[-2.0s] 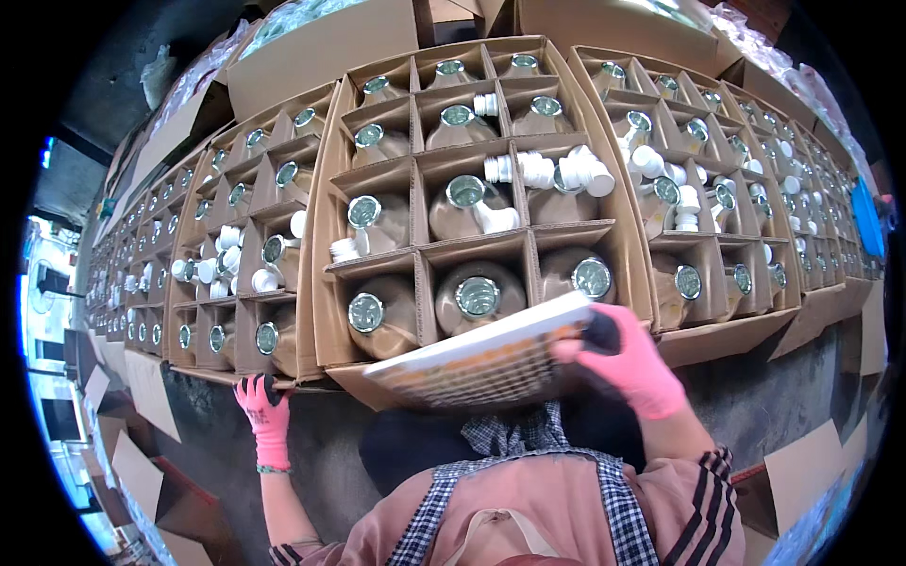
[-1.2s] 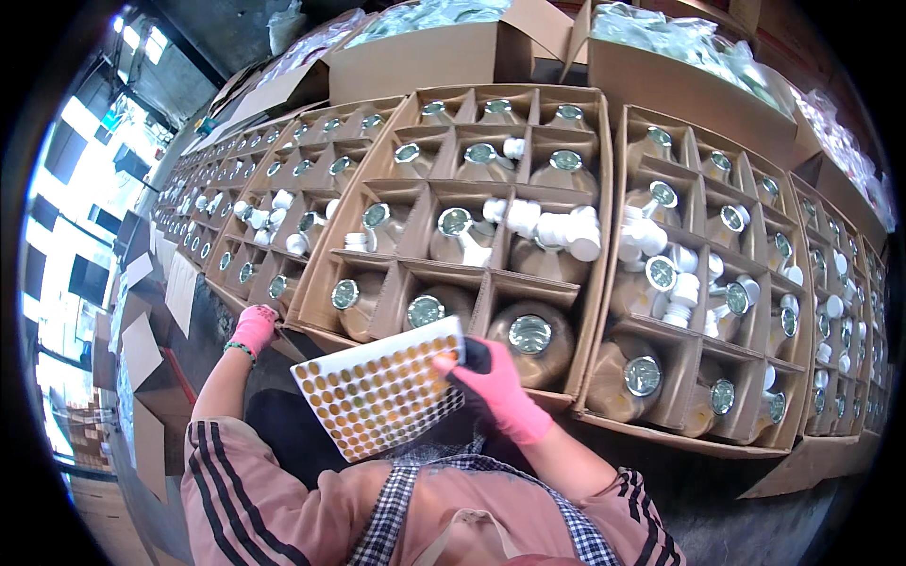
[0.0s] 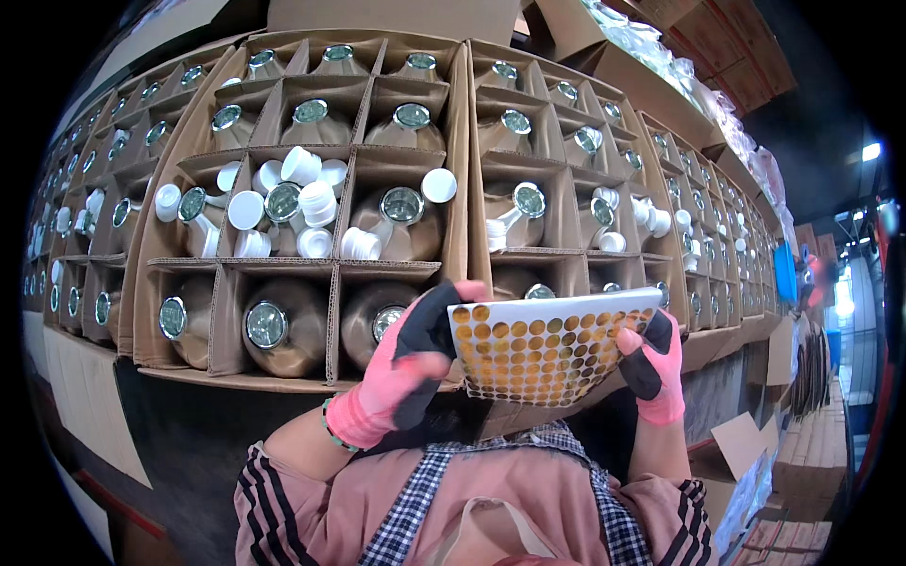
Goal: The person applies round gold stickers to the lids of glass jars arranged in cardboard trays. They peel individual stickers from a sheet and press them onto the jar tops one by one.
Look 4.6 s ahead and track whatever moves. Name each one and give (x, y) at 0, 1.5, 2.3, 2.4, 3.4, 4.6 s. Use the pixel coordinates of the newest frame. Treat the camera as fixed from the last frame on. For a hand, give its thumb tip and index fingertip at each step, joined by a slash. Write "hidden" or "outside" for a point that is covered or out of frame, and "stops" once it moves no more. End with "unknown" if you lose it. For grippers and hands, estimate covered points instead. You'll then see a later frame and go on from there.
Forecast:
sheet of round gold stickers: (549, 348) (578, 382) (595, 382) (594, 383) (581, 379) (589, 387)
left hand: (460, 355)/(478, 291) (567, 380)/(559, 376) (569, 368)/(561, 372) (569, 369)/(561, 372) (570, 376)/(563, 370) (568, 384)/(563, 372)
right hand: (618, 335)/(625, 305) (593, 383)/(592, 369) (654, 315)/(657, 311) (653, 314)/(656, 310) (594, 375)/(598, 359) (634, 331)/(640, 320)

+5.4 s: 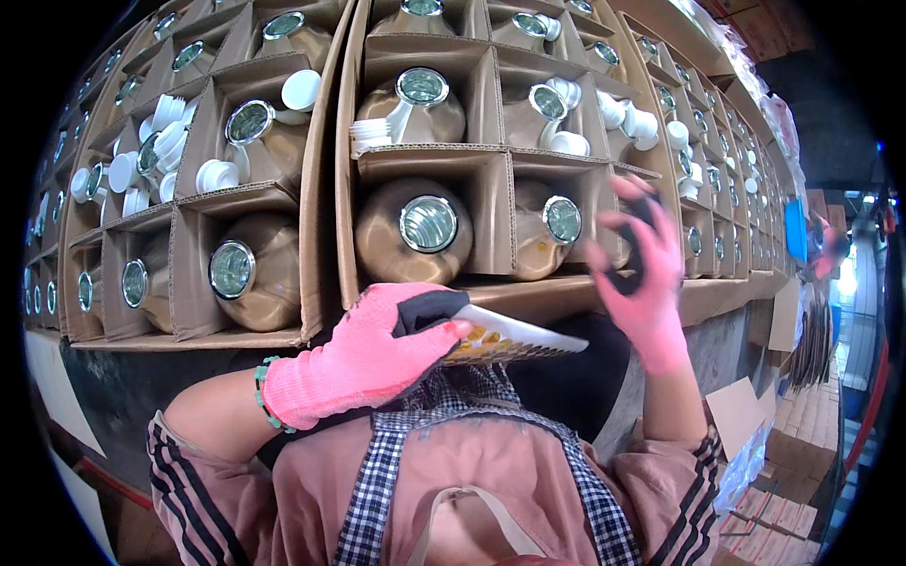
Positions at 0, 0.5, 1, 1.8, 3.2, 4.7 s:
sheet of round gold stickers: (503, 338) (512, 335) (516, 335) (503, 330) (432, 344) (426, 346)
left hand: (465, 327)/(462, 315) (462, 328)/(458, 309) (459, 345)/(450, 325) (440, 334)/(440, 310) (362, 358)/(358, 338) (360, 360)/(360, 338)
right hand: (590, 254)/(603, 218) (588, 328)/(590, 323) (578, 341)/(584, 318) (565, 331)/(570, 312) (544, 320)/(546, 305) (535, 338)/(541, 289)

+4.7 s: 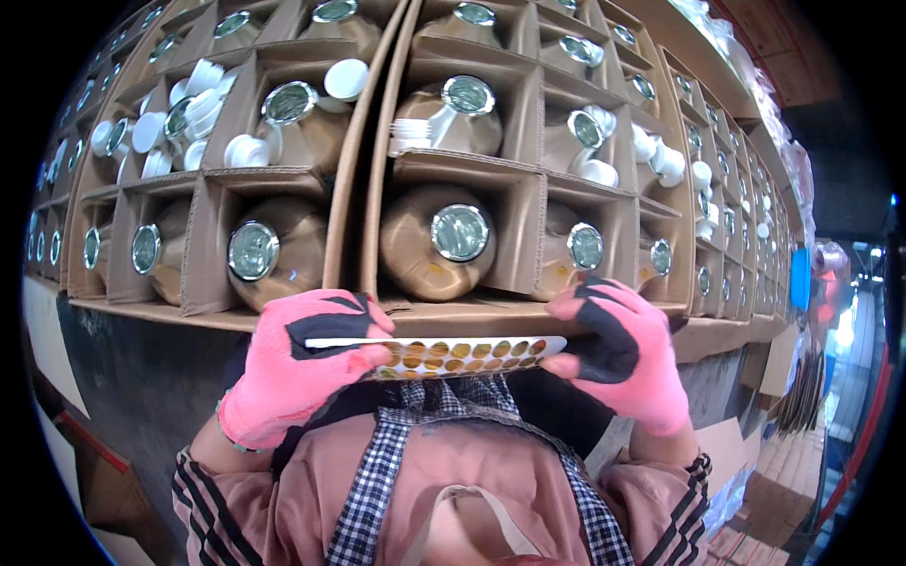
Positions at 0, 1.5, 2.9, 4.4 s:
sheet of round gold stickers: (450, 355) (437, 367) (412, 338) (431, 329)
left hand: (382, 361)/(384, 339) (384, 366)/(385, 346) (368, 328)/(369, 312) (368, 326)/(372, 314)
right hand: (554, 359)/(566, 314) (474, 121)/(459, 100) (530, 322)/(522, 304) (559, 235)/(563, 192)

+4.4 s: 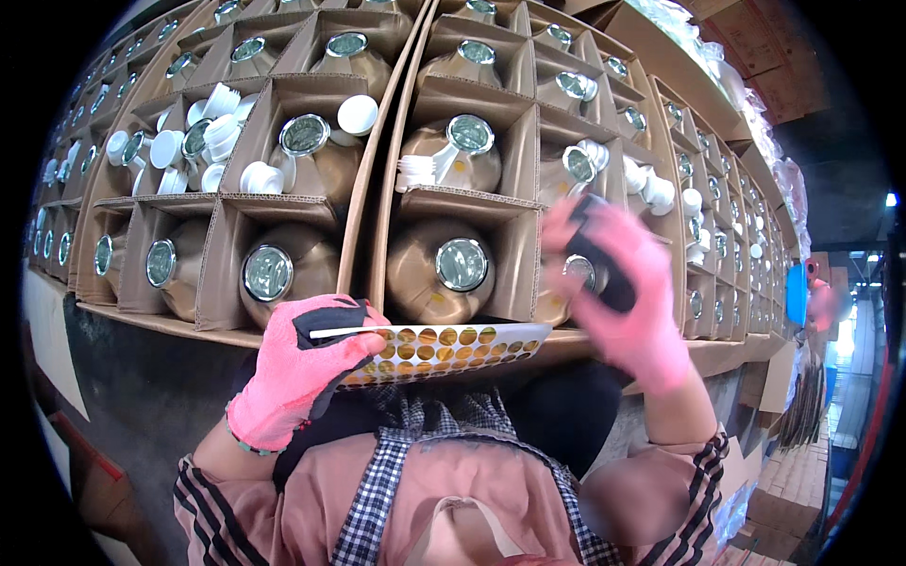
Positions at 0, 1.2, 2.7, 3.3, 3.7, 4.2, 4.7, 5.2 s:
sheet of round gold stickers: (436, 352) (437, 350) (418, 353) (412, 375) (415, 359) (419, 358) (449, 349) (434, 329)
left hand: (378, 348)/(381, 337) (372, 334)/(366, 323) (384, 345)/(384, 333) (380, 355)/(383, 340) (385, 346)/(385, 333) (382, 341)/(382, 332) (380, 331)/(377, 319) (366, 307)/(363, 304)
right hand: (554, 266)/(558, 227) (659, 217)/(663, 211) (484, 358)/(501, 331) (491, 354)/(495, 335) (494, 368)/(480, 336) (498, 362)/(484, 343) (670, 137)/(670, 129) (626, 132)/(632, 119)

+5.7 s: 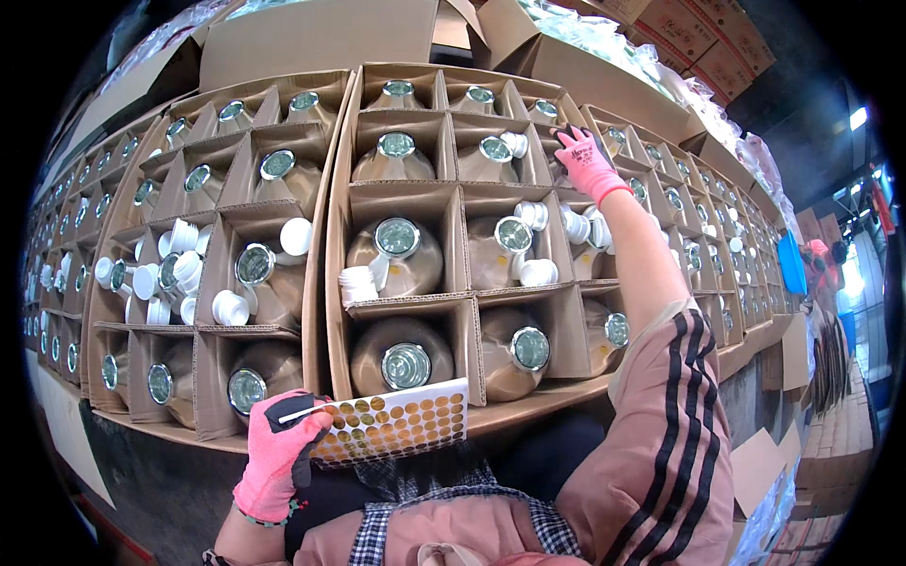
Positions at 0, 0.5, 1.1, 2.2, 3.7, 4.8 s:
sheet of round gold stickers: (392, 423) (398, 426) (371, 439) (396, 417) (372, 431) (354, 439)
left hand: (328, 415)/(325, 410) (341, 424)/(340, 414) (341, 441)/(341, 420) (342, 411)/(340, 400) (343, 421)/(345, 409) (324, 413)/(330, 412)
right hand: (572, 170)/(561, 160) (450, 363)/(458, 322) (420, 421)/(407, 400) (515, 144)/(523, 134) (394, 409)/(391, 390) (407, 411)/(375, 399)

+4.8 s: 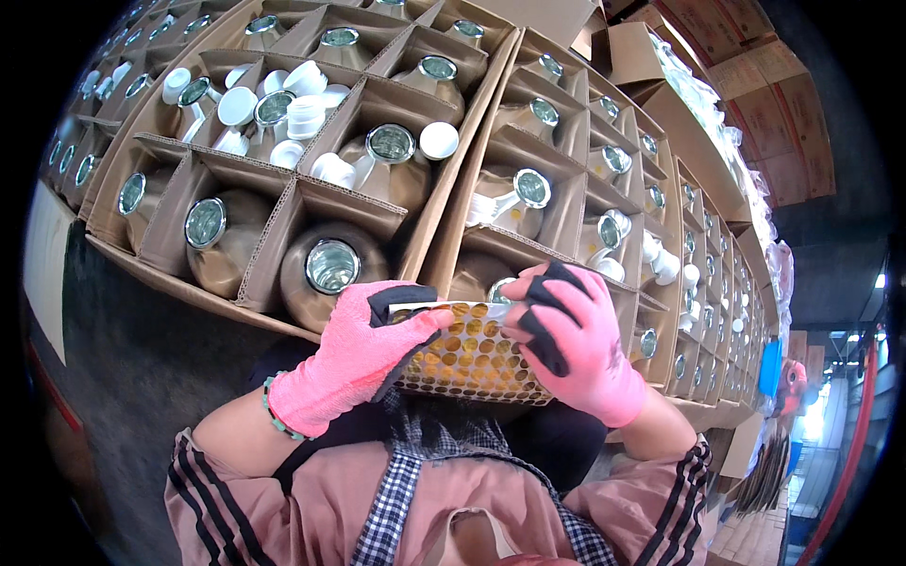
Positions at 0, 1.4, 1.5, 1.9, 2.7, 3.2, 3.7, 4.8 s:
sheet of round gold stickers: (467, 351) (468, 348) (473, 355) (514, 380) (502, 374) (490, 366) (508, 318) (517, 288)
round gold sticker: hidden (545, 102) (566, 120) (677, 249) hidden hidden (545, 129) (545, 129)
left hand: (451, 314)/(442, 317) (415, 327)/(407, 323) (422, 334)/(410, 328) (483, 373)/(480, 355) (470, 344)/(466, 326) (442, 336)/(439, 326) (453, 280)/(450, 279) (496, 267)/(485, 262)
right hand: (526, 338)/(517, 315) (547, 106)/(560, 87) (577, 123)/(587, 111) (722, 264)/(707, 261) (525, 127)/(524, 116) (516, 134)/(502, 120) (585, 137)/(583, 117) (558, 280)/(542, 246)

